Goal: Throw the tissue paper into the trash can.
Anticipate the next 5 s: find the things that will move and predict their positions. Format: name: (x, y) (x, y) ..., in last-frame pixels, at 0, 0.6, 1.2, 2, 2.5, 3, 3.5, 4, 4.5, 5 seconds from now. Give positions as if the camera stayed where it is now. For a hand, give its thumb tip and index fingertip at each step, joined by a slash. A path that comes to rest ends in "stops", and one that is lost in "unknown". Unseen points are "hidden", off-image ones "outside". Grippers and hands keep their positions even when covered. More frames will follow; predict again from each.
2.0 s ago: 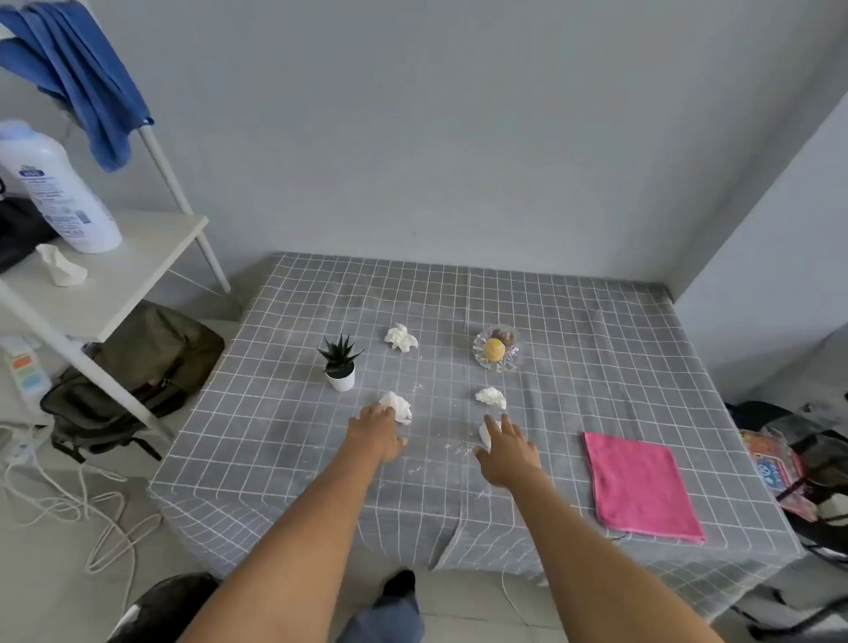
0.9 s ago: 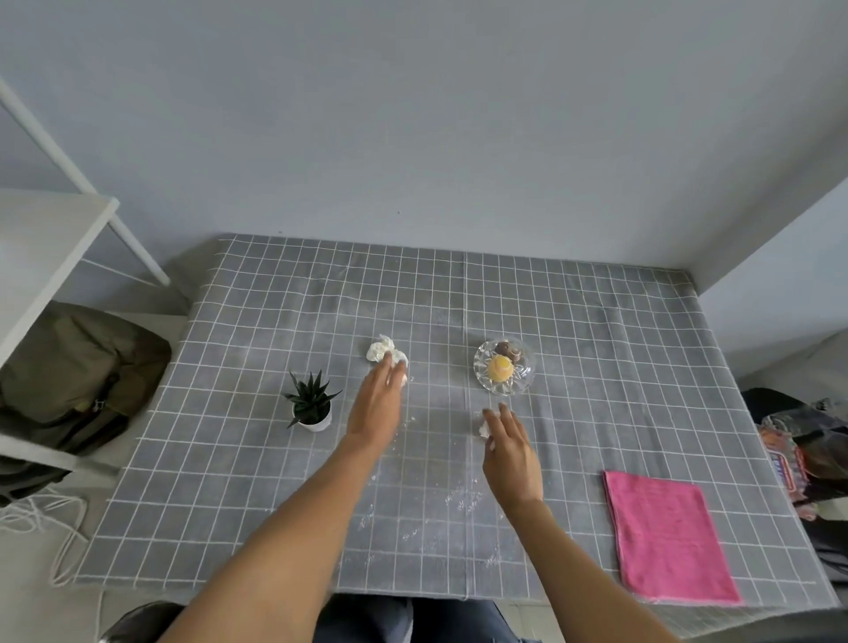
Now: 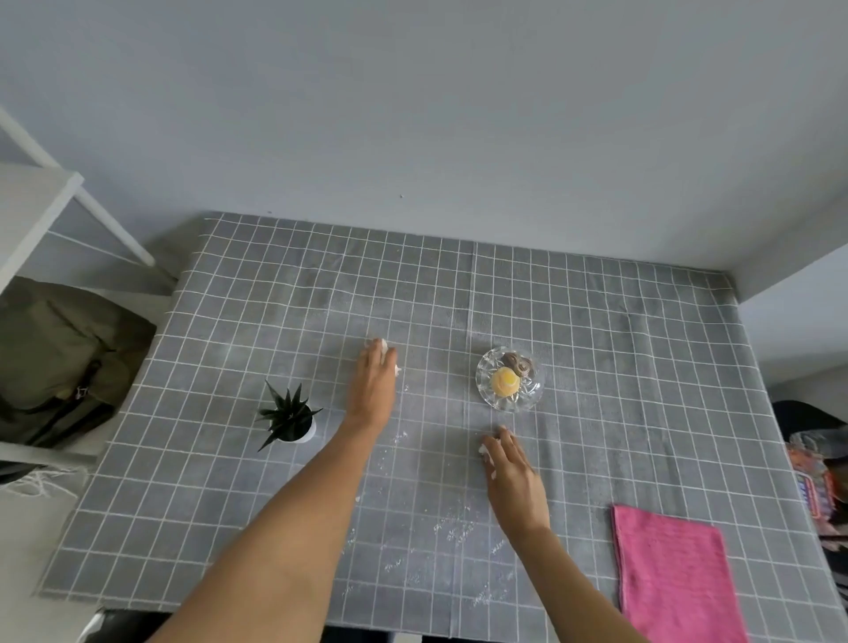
crumpled white tissue: (384, 349) (380, 402) (223, 538) outside outside outside (185, 617) stops
crumpled white tissue: (395, 370) (381, 447) outside outside outside outside outside hidden hidden hidden
crumpled white tissue: (485, 452) (465, 449) (342, 497) (171, 601) (208, 621) (194, 605) stops
left hand: (383, 376)/(389, 344) (364, 453)/(377, 410) outside/(184, 599) outside outside outside outside outside outside outside
right hand: (498, 465)/(484, 444) (484, 490)/(464, 452) (341, 586)/(303, 553) outside outside outside outside outside outside (101, 627)/(113, 557)

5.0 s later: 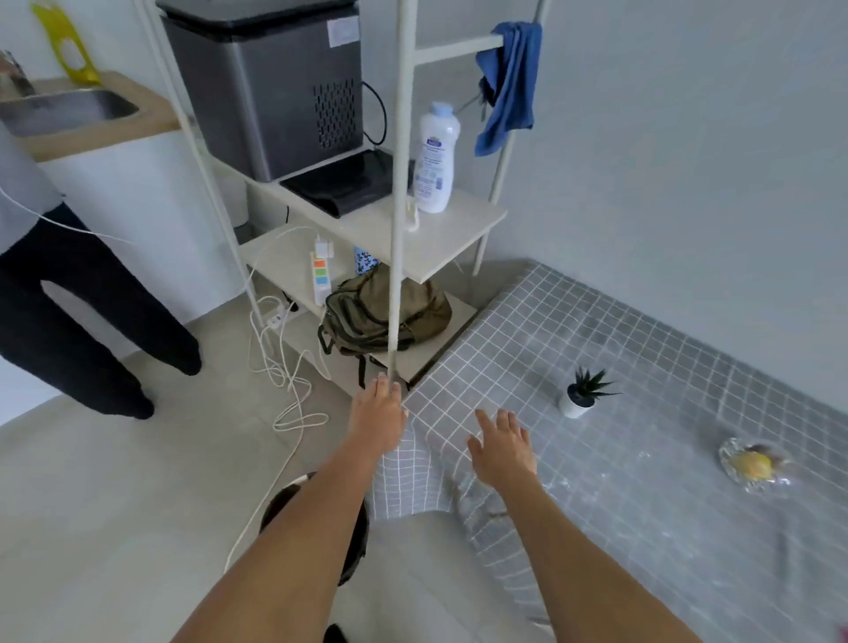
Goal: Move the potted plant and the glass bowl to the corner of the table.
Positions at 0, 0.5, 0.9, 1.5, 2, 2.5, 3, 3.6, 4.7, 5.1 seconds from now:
small plant in white pot: (580, 395) (580, 395) (580, 395) (580, 395) (582, 395) (611, 384) (619, 384) (571, 356) (526, 311) (531, 308)
glass bowl with yellow and brown items: (755, 465) (755, 465) (755, 465) (755, 465) (758, 466) (751, 464) (747, 462) (654, 393) (553, 308) (555, 300)
left hand: (405, 407)/(395, 377) (586, 474)/(573, 437) (607, 479)/(593, 441) (587, 431)/(562, 393) (595, 414)/(563, 394) (611, 405)/(595, 376) (616, 404)/(598, 365) (570, 375)/(551, 341) (531, 323)/(510, 304) (538, 317)/(516, 298)
right hand: (472, 432)/(481, 402) (662, 522)/(674, 494) (708, 526)/(722, 499) (735, 476)/(777, 453) (743, 471)/(799, 453) (722, 465)/(781, 445) (721, 466)/(771, 442) (631, 408)/(670, 370) (536, 320)/(563, 289) (539, 314)/(568, 286)

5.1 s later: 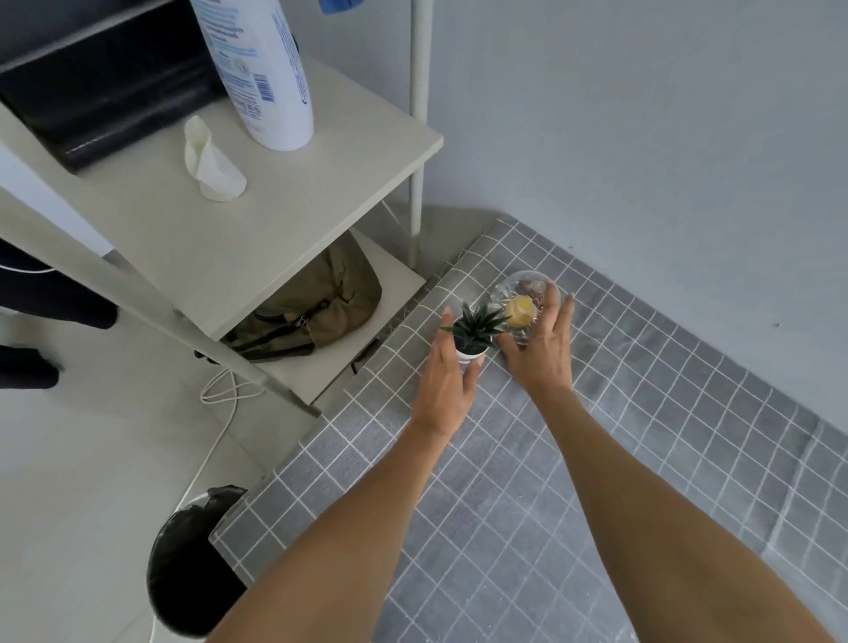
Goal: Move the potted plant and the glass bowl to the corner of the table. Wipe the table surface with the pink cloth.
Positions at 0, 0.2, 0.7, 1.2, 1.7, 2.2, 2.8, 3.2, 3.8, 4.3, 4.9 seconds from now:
left hand: (482, 354)/(450, 313) (480, 358)/(449, 315) (468, 417)/(445, 372) (607, 553)/(590, 484) outside outside outside outside outside outside outside
right hand: (494, 332)/(550, 282) (496, 330)/(553, 280) (546, 420)/(585, 380) (681, 620)/(720, 580) outside outside outside outside outside outside outside

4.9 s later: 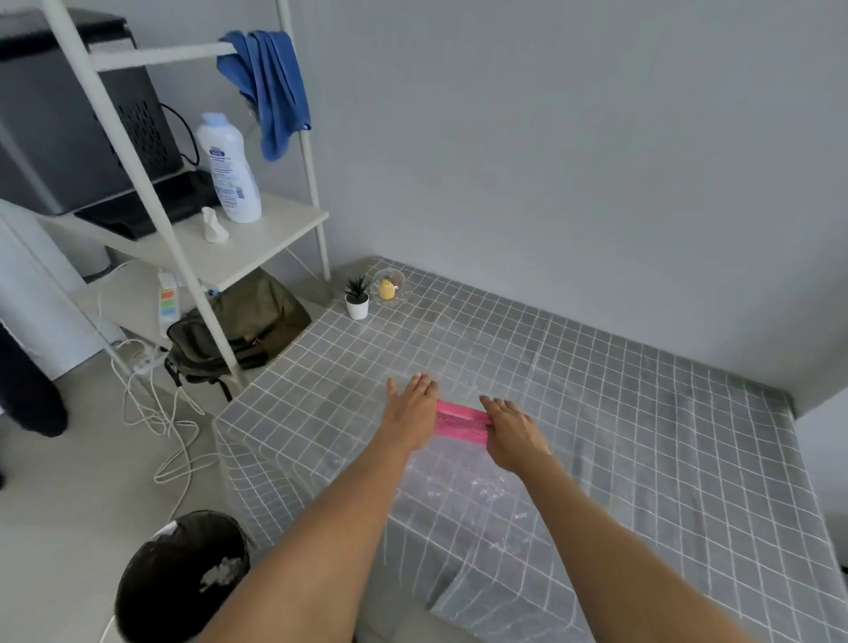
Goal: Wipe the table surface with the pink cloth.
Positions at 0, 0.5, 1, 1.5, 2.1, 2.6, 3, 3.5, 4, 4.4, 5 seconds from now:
pink cloth: (462, 422) (400, 368) (400, 375) (393, 382) (400, 395) (439, 409) (387, 389) (419, 393) (439, 380) (393, 369) (375, 396)
left hand: (428, 411)/(432, 372) (362, 336)/(375, 311) (350, 368)/(365, 341) (325, 347)/(333, 326) (323, 343)/(328, 322) (323, 343)/(327, 322) (321, 342)/(327, 323) (321, 340)/(327, 321) (320, 338)/(327, 321) (320, 340)/(328, 322) (314, 354)/(319, 333)
right hand: (489, 420)/(484, 391) (420, 354)/(415, 326) (400, 394)/(398, 363) (369, 353)/(393, 341) (363, 356)/(387, 341) (408, 366)/(430, 353) (354, 355)/(364, 337) (385, 346)/(407, 338) (404, 337)/(422, 329) (359, 332)/(370, 320) (339, 357)/(354, 343)

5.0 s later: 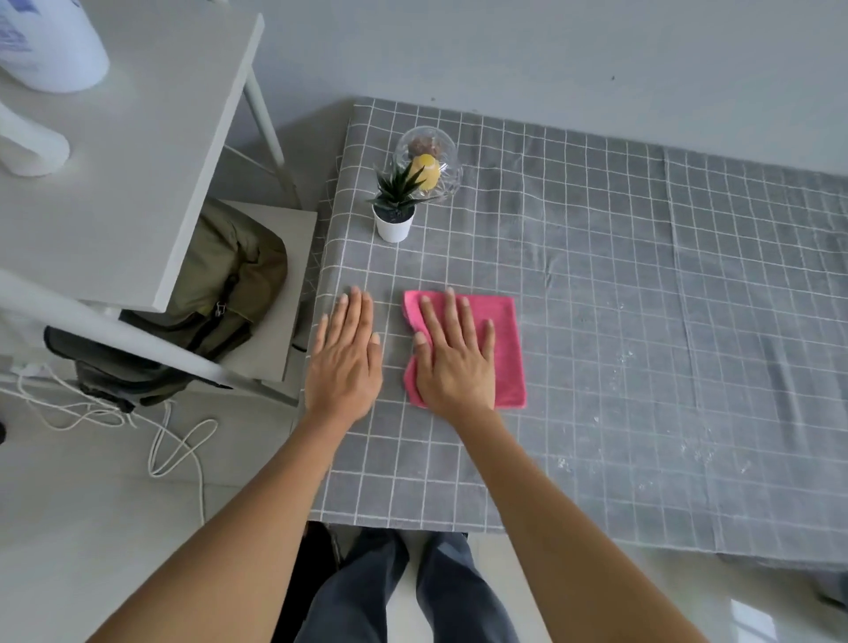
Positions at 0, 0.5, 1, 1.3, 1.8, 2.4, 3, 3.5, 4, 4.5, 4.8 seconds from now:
pink cloth: (465, 350) (525, 373) (534, 372) (470, 372) (517, 367) (523, 375) (529, 413) (464, 438) (455, 446) (509, 443) (523, 444)
left hand: (370, 335)/(360, 294) (365, 364)/(356, 322) (363, 364)/(354, 320) (363, 364)/(353, 321) (362, 363)/(350, 320) (361, 364)/(351, 322) (366, 381)/(356, 338) (362, 424)/(355, 377) (362, 423)/(353, 376) (366, 425)/(356, 377) (439, 411)/(432, 368)
right hand: (423, 332)/(428, 295) (489, 343)/(507, 310) (495, 342)/(517, 310) (423, 346)/(455, 308) (465, 332)/(507, 304) (483, 345)/(512, 316) (492, 392)/(505, 352) (422, 427)/(426, 381) (413, 428)/(426, 380) (468, 427)/(473, 381) (484, 428)/(488, 383)

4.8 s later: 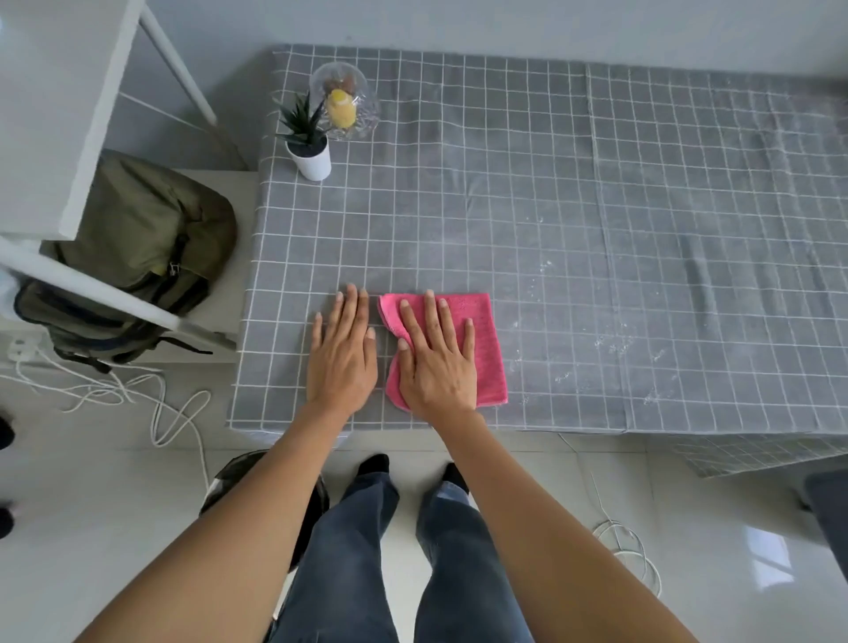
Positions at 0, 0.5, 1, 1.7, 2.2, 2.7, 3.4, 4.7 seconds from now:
pink cloth: (444, 350) (459, 350) (579, 344) (563, 357) (484, 369) (591, 370) (568, 368) (535, 351)
left hand: (366, 328)/(357, 291) (386, 329)/(374, 291) (384, 329)/(375, 290) (384, 329)/(375, 289) (384, 329)/(373, 289) (384, 329)/(374, 291) (385, 329)/(374, 290) (429, 278)/(420, 244)
right hand: (406, 339)/(409, 299) (422, 340)/(425, 301) (545, 322)/(558, 287) (528, 340)/(532, 303) (444, 356)/(451, 316) (558, 352)/(567, 314) (535, 350)/(538, 313) (497, 336)/(502, 296)

